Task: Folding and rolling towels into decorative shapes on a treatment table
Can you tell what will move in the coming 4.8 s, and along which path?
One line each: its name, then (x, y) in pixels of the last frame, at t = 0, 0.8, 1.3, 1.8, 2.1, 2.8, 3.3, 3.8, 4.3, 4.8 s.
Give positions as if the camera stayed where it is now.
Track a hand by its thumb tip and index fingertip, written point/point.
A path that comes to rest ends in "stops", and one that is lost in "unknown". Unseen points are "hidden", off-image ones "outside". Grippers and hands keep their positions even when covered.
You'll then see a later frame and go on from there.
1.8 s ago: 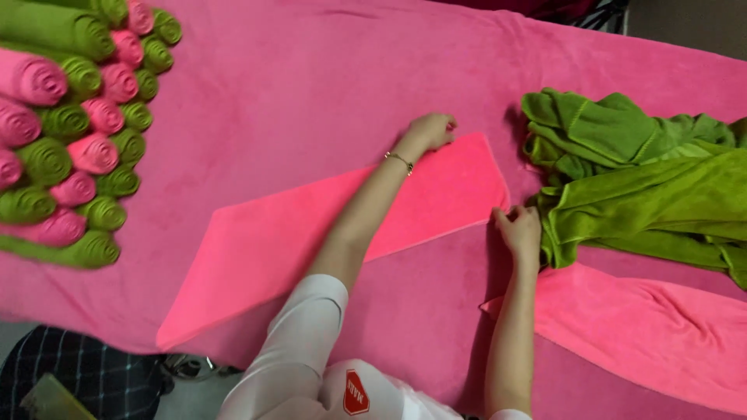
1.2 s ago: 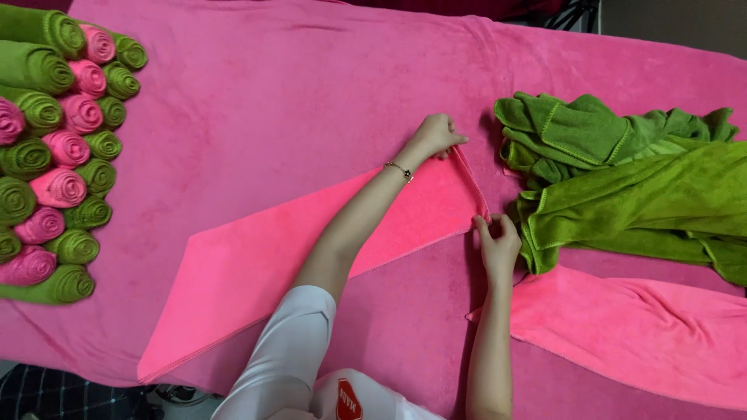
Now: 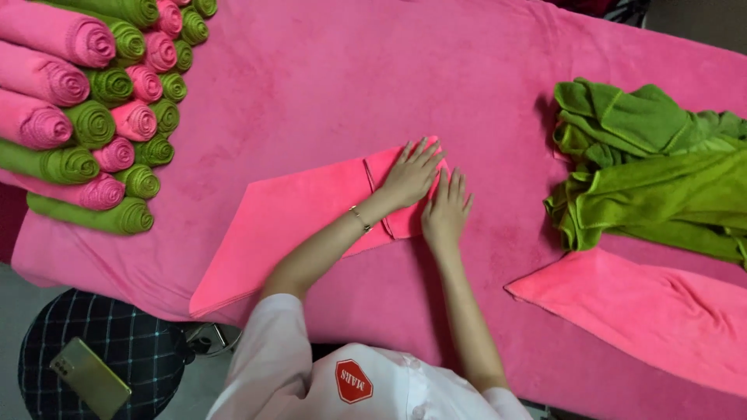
pink towel: (324, 216) (342, 219) (354, 225) (356, 228) (359, 233) (359, 225) (366, 219) (367, 216) stops
left hand: (437, 171)/(447, 153) (393, 177)/(381, 135) (406, 186)/(416, 164) (454, 156)/(471, 153) (453, 166)/(466, 169) (420, 155)/(421, 158) (438, 157)/(443, 157) (436, 142)/(440, 143) (414, 153)/(434, 150) (430, 146)/(430, 153)
right hand: (433, 201)/(445, 171) (426, 225)/(477, 210) (398, 243)/(415, 219) (466, 214)/(475, 207) (457, 215)/(470, 206) (455, 231)/(447, 215) (448, 219)/(461, 204) (457, 205)/(460, 197) (445, 222)/(448, 200) (445, 209)/(446, 202)

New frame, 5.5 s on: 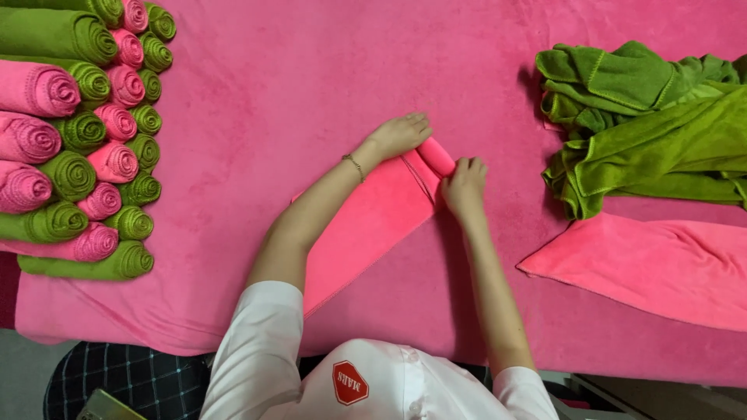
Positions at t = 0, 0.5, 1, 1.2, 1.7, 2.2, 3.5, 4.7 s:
pink towel: (376, 210) (366, 212) (379, 210) (381, 205) (390, 198) (387, 197) (395, 181) (409, 162)
left hand: (424, 133)/(427, 130) (391, 162)/(418, 143) (400, 160)/(428, 144) (414, 148)/(422, 143) (414, 147)/(437, 128) (404, 160)/(410, 150) (400, 161)/(415, 136) (400, 133)/(421, 114)
right hand: (448, 180)/(457, 166) (423, 196)/(441, 164) (429, 189)/(446, 163) (434, 184)/(444, 164) (444, 178)/(455, 154) (431, 185)/(432, 176) (419, 184)/(432, 158) (440, 166)/(443, 139)

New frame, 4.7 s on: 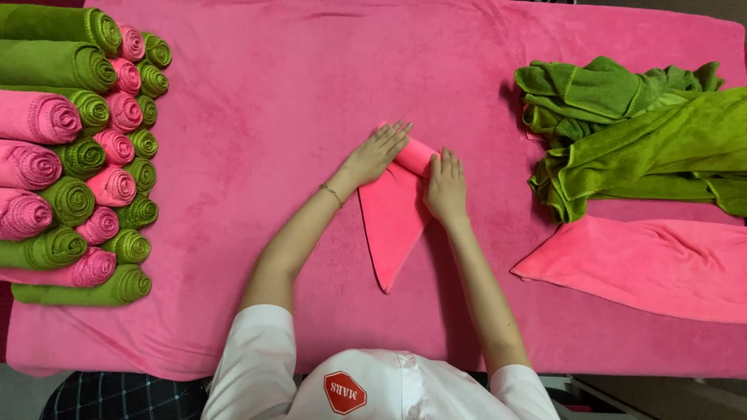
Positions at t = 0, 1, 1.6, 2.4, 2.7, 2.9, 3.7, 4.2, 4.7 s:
pink towel: (403, 181) (415, 168) (416, 162) (422, 173) (420, 164) (419, 158) (412, 171) (419, 163) (423, 160)
left hand: (393, 152)/(412, 134) (402, 162)/(411, 132) (402, 145)/(419, 132) (412, 167)/(424, 134) (414, 161)/(406, 134) (412, 154)/(406, 128) (404, 182)/(406, 169) (423, 179)/(422, 143) (423, 175)/(420, 142)
right hand: (433, 183)/(435, 157) (442, 158)/(433, 135) (388, 232)/(399, 201) (455, 182)/(450, 164) (445, 168)/(440, 138) (444, 154)/(439, 130) (443, 188)/(444, 160) (444, 167)/(434, 146) (447, 202)/(455, 198)

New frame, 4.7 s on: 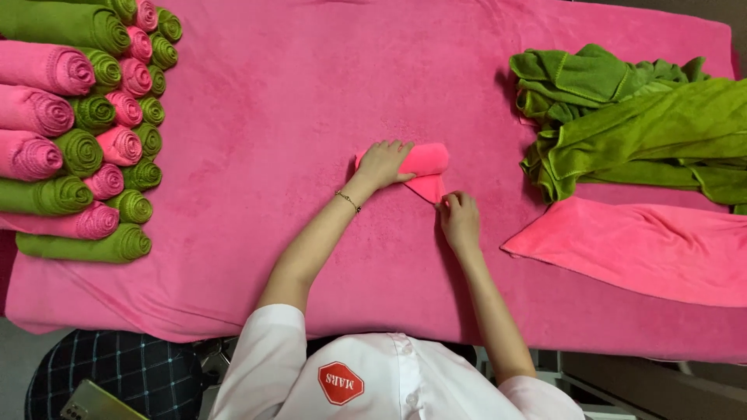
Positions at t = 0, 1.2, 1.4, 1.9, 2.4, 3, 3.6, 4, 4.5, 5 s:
pink towel: (413, 161) (411, 209) (412, 209) (410, 213) (411, 215) stops
left hand: (413, 177)/(412, 144) (414, 229)/(417, 190) (417, 227)/(419, 196) (407, 211)/(413, 203) (412, 213)/(417, 208) (412, 212)/(419, 209) (418, 219)/(423, 209) (424, 220)/(423, 211) (423, 229)/(423, 217) (422, 218)/(416, 200)
right hand: (436, 203)/(444, 200) (416, 226)/(412, 228) (421, 218)/(419, 215) (420, 221)/(416, 225) (429, 216)/(422, 224) (429, 213)/(423, 214) (431, 211)/(436, 215) (425, 218)/(427, 202) (418, 228)/(429, 222) (429, 227)/(417, 193)

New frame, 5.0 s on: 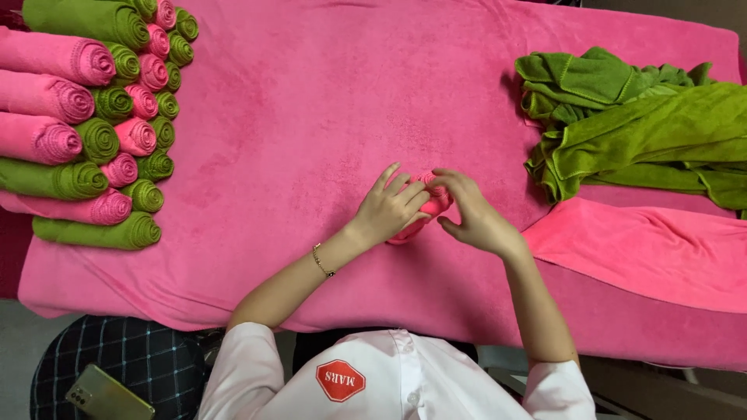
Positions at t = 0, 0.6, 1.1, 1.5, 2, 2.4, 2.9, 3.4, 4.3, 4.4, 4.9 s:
left hand: (432, 212)/(426, 194) (425, 211)/(424, 202) (421, 213)/(424, 204) (424, 216)/(426, 207) (429, 223)/(426, 213) (429, 219)/(422, 204) (432, 219)/(428, 196) (441, 208)/(438, 204) (433, 205)/(430, 179) (426, 200)/(422, 178) (419, 196)/(417, 182)
right hand: (439, 220)/(428, 185) (436, 197)/(435, 177) (434, 195)/(432, 188) (435, 201)/(436, 190) (425, 209)/(441, 192) (433, 207)/(450, 191) (437, 222)/(433, 205) (438, 215)/(438, 205) (458, 224)/(458, 193) (442, 221)/(448, 184) (449, 189)/(448, 179)

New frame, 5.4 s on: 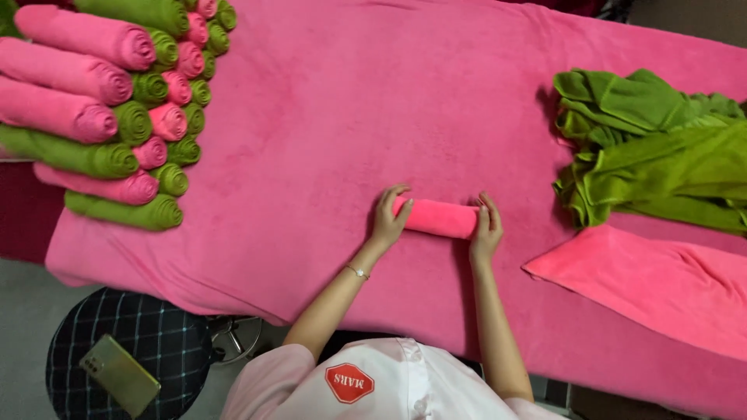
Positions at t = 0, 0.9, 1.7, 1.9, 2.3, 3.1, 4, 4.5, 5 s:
pink towel: (438, 218) (438, 218) outside outside outside outside stops
pink towel: (663, 286) (663, 286) (663, 286) (663, 286) (659, 286) (652, 285) (489, 260) (392, 284) (408, 101)
left hand: (411, 199)/(409, 188) (428, 210)/(427, 189) (223, 229)/(195, 221) (222, 228)/(195, 221) (225, 230)/(199, 225) (240, 225)/(217, 219) (305, 223)/(307, 203) (229, 274)/(237, 244) (391, 249)/(376, 249)
right hand: (482, 207)/(480, 196) (461, 210)/(464, 190) outside outside outside (509, 268)/(540, 241) (503, 287)/(511, 247) (533, 284)/(529, 281) (433, 167)/(420, 141)

